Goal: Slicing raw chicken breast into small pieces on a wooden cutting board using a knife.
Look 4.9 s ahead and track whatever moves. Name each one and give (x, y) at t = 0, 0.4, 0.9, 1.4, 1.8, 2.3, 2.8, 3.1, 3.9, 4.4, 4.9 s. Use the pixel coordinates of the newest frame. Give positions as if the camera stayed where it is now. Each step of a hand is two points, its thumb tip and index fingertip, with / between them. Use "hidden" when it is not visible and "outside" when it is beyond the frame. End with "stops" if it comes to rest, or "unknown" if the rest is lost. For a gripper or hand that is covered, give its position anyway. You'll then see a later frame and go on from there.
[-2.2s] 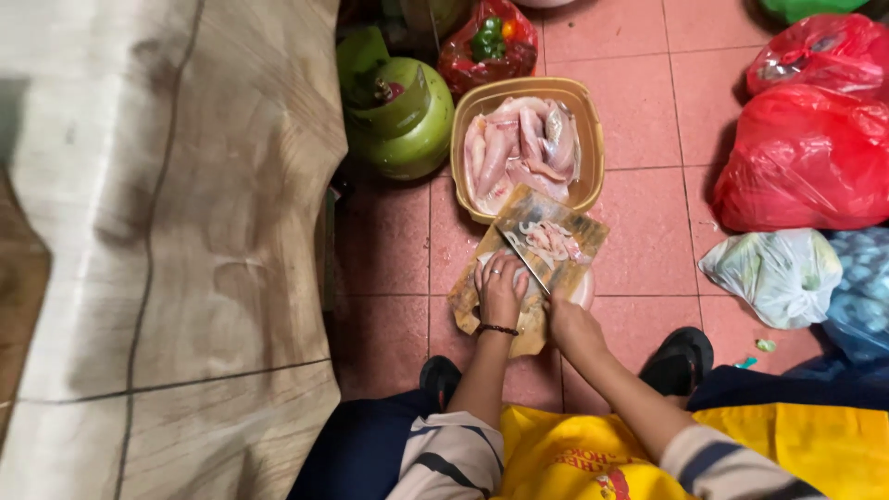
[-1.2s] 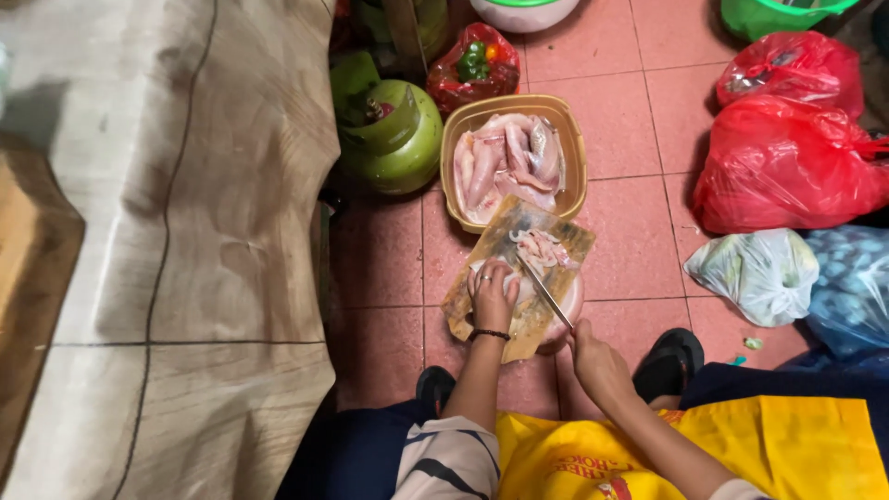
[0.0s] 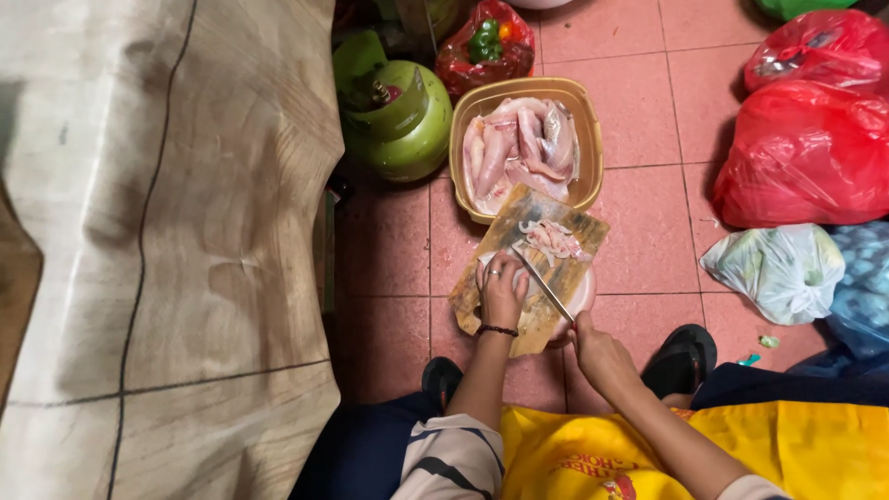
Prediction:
red-handled kitchen knife: (558, 306) (556, 307) (561, 320) (569, 301) (569, 319) (571, 312) (579, 304) (578, 304) (565, 310) (548, 287) (545, 284)
raw chicken breast slab: (503, 274) (502, 275) (503, 276) (499, 275) (504, 280) (512, 282) (527, 284) (525, 284) (513, 283) stops
left hand: (528, 274)/(522, 267) (527, 273)/(520, 268) (524, 275)/(517, 268) (521, 275)/(512, 270) (498, 267)/(496, 262) (505, 279)/(491, 267) (516, 275)/(509, 260) (501, 274)/(484, 268) (536, 283)/(531, 275) stops
right hand: (572, 334)/(580, 335) (567, 335)/(576, 334) (574, 348)/(580, 344) (585, 331)/(591, 326) (581, 330)/(588, 347) (578, 329)/(593, 331) (588, 325)/(601, 330) (588, 329)/(597, 332) (580, 337)/(588, 337) (557, 313)/(565, 311) (555, 310)/(564, 306)

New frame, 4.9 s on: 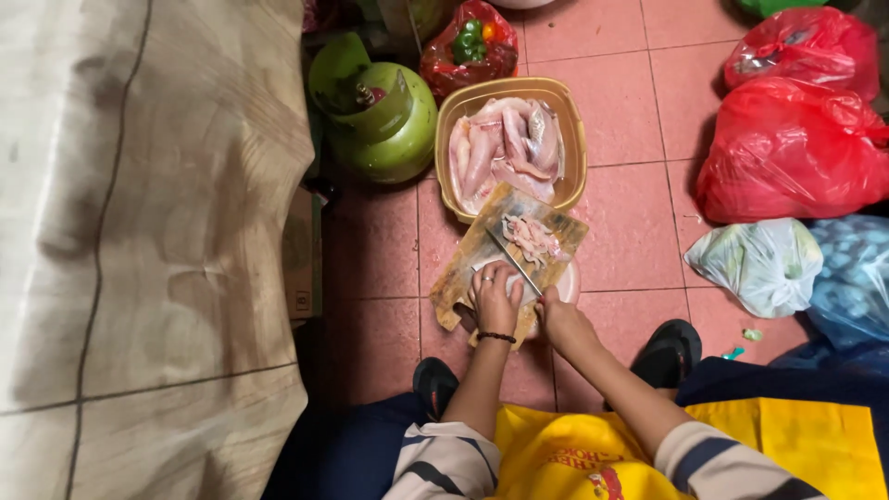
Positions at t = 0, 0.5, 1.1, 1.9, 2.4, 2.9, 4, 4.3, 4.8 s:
red-handled kitchen knife: (529, 282) (525, 280) (563, 316) (560, 312) (564, 308) (552, 312) (538, 319) (525, 325) (521, 325)
left hand: (522, 283)/(517, 275) (522, 285)/(517, 277) (521, 282)/(510, 276) (497, 265)/(491, 260) (485, 298)/(475, 279) (495, 284)/(484, 260) (457, 283)/(452, 277) (494, 293)/(481, 270) (458, 282)/(457, 271)
right hand: (539, 308)/(548, 304) (541, 306)/(545, 304) (575, 328)/(581, 344) (575, 339)/(579, 329) (579, 332)/(584, 332) (561, 343)/(570, 342) (552, 348)/(561, 344) (538, 353)/(547, 345) (539, 357)/(540, 350)

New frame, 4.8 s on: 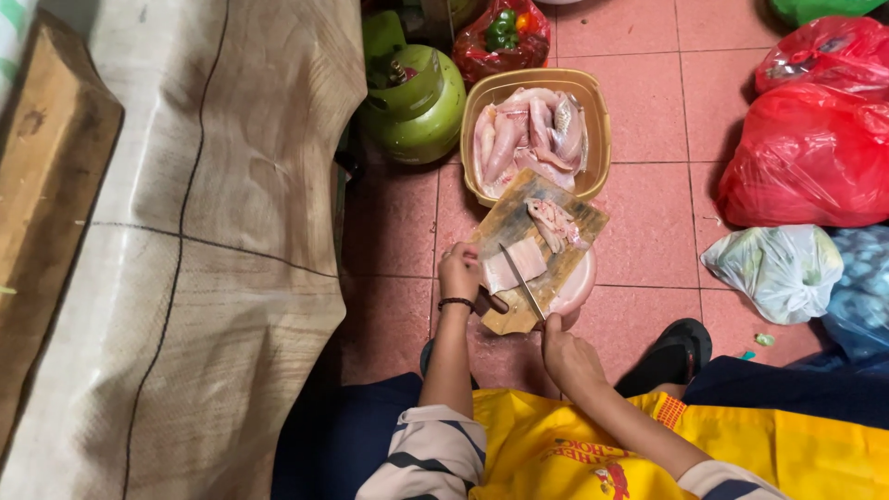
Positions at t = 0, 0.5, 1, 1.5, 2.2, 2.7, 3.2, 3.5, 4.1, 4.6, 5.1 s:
red-handled kitchen knife: (536, 307) (543, 306) (544, 303) (542, 300) (525, 280) (530, 293) (535, 290) (546, 305) (544, 309) (566, 301) (579, 298)
square piece of raw chicken: hidden hidden hidden hidden hidden (503, 271) (500, 270) (506, 270) (503, 268) (489, 272) (476, 276)
left hand: (476, 264)/(476, 254) (513, 283)/(506, 257) (512, 284)/(509, 253) (514, 285)/(508, 255) (516, 289)/(503, 256) (513, 286)/(497, 262) (504, 285)/(492, 255) (506, 282)/(503, 263) (501, 264)/(492, 262) (496, 271)/(475, 236) (533, 270)/(525, 252)
right hand: (552, 338)/(553, 333) (555, 338)/(559, 336) (559, 335)/(565, 336) (558, 336)/(565, 332) (541, 312)/(544, 303) (544, 326)/(550, 312) (552, 323)/(551, 304) (573, 342)/(565, 327) (553, 338)/(561, 324) (582, 338)/(595, 335) (592, 331)/(599, 332)

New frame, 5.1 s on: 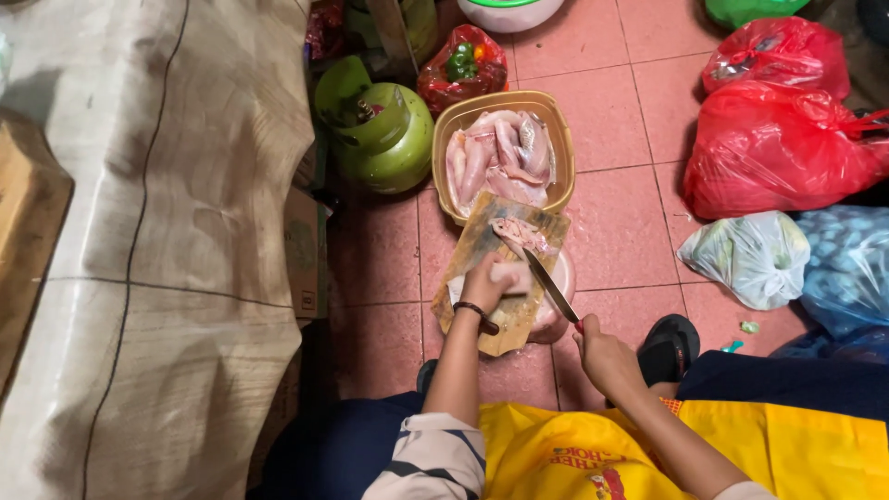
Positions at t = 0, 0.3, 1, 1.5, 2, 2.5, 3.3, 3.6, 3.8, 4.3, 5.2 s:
red-handled kitchen knife: (563, 304) (551, 303) (543, 303) (544, 295) (526, 274) (536, 288) (522, 273) (545, 303) (522, 276) (541, 295) (544, 289)
left hand: (516, 281)/(507, 264) (505, 275)/(487, 260) (518, 268)/(510, 261) (516, 271)/(509, 262) (518, 272)/(510, 261) (516, 272)/(508, 262) stops
right hand: (578, 335)/(586, 335) (568, 332)/(573, 332) (564, 331)/(561, 323) (567, 327)/(565, 318) (549, 306)/(547, 297) (553, 302)/(554, 302) (544, 297)/(540, 292) (564, 331)/(566, 322) (546, 306)/(543, 293) (563, 321)/(566, 323) (561, 311)/(567, 314)

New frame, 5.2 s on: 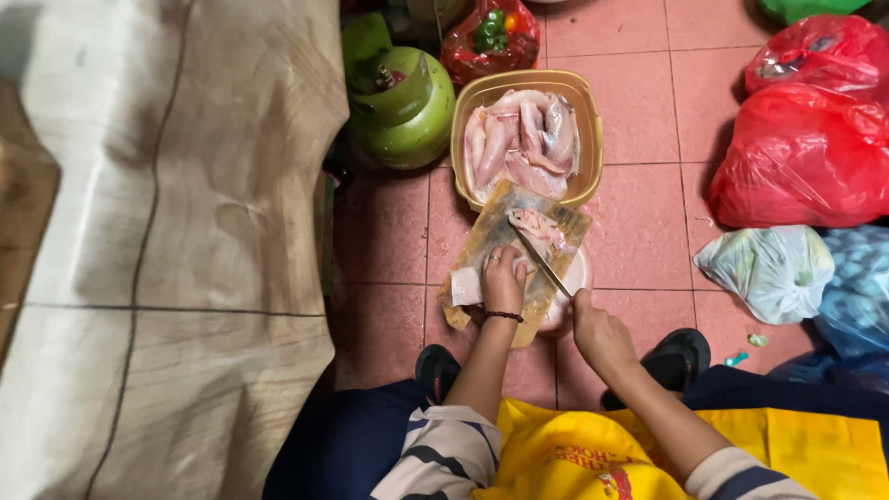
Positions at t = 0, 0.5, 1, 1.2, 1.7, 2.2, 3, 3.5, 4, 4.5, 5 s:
red-handled kitchen knife: (560, 285) (539, 274) (548, 291) (538, 277) (553, 301) (541, 280) (553, 302) stops
right hand: (576, 310)/(580, 313) (559, 305)/(556, 298) (570, 322)/(567, 313) (552, 305)/(554, 302) (565, 326)/(571, 324) (550, 309)/(555, 307) (568, 334)/(574, 333) stops

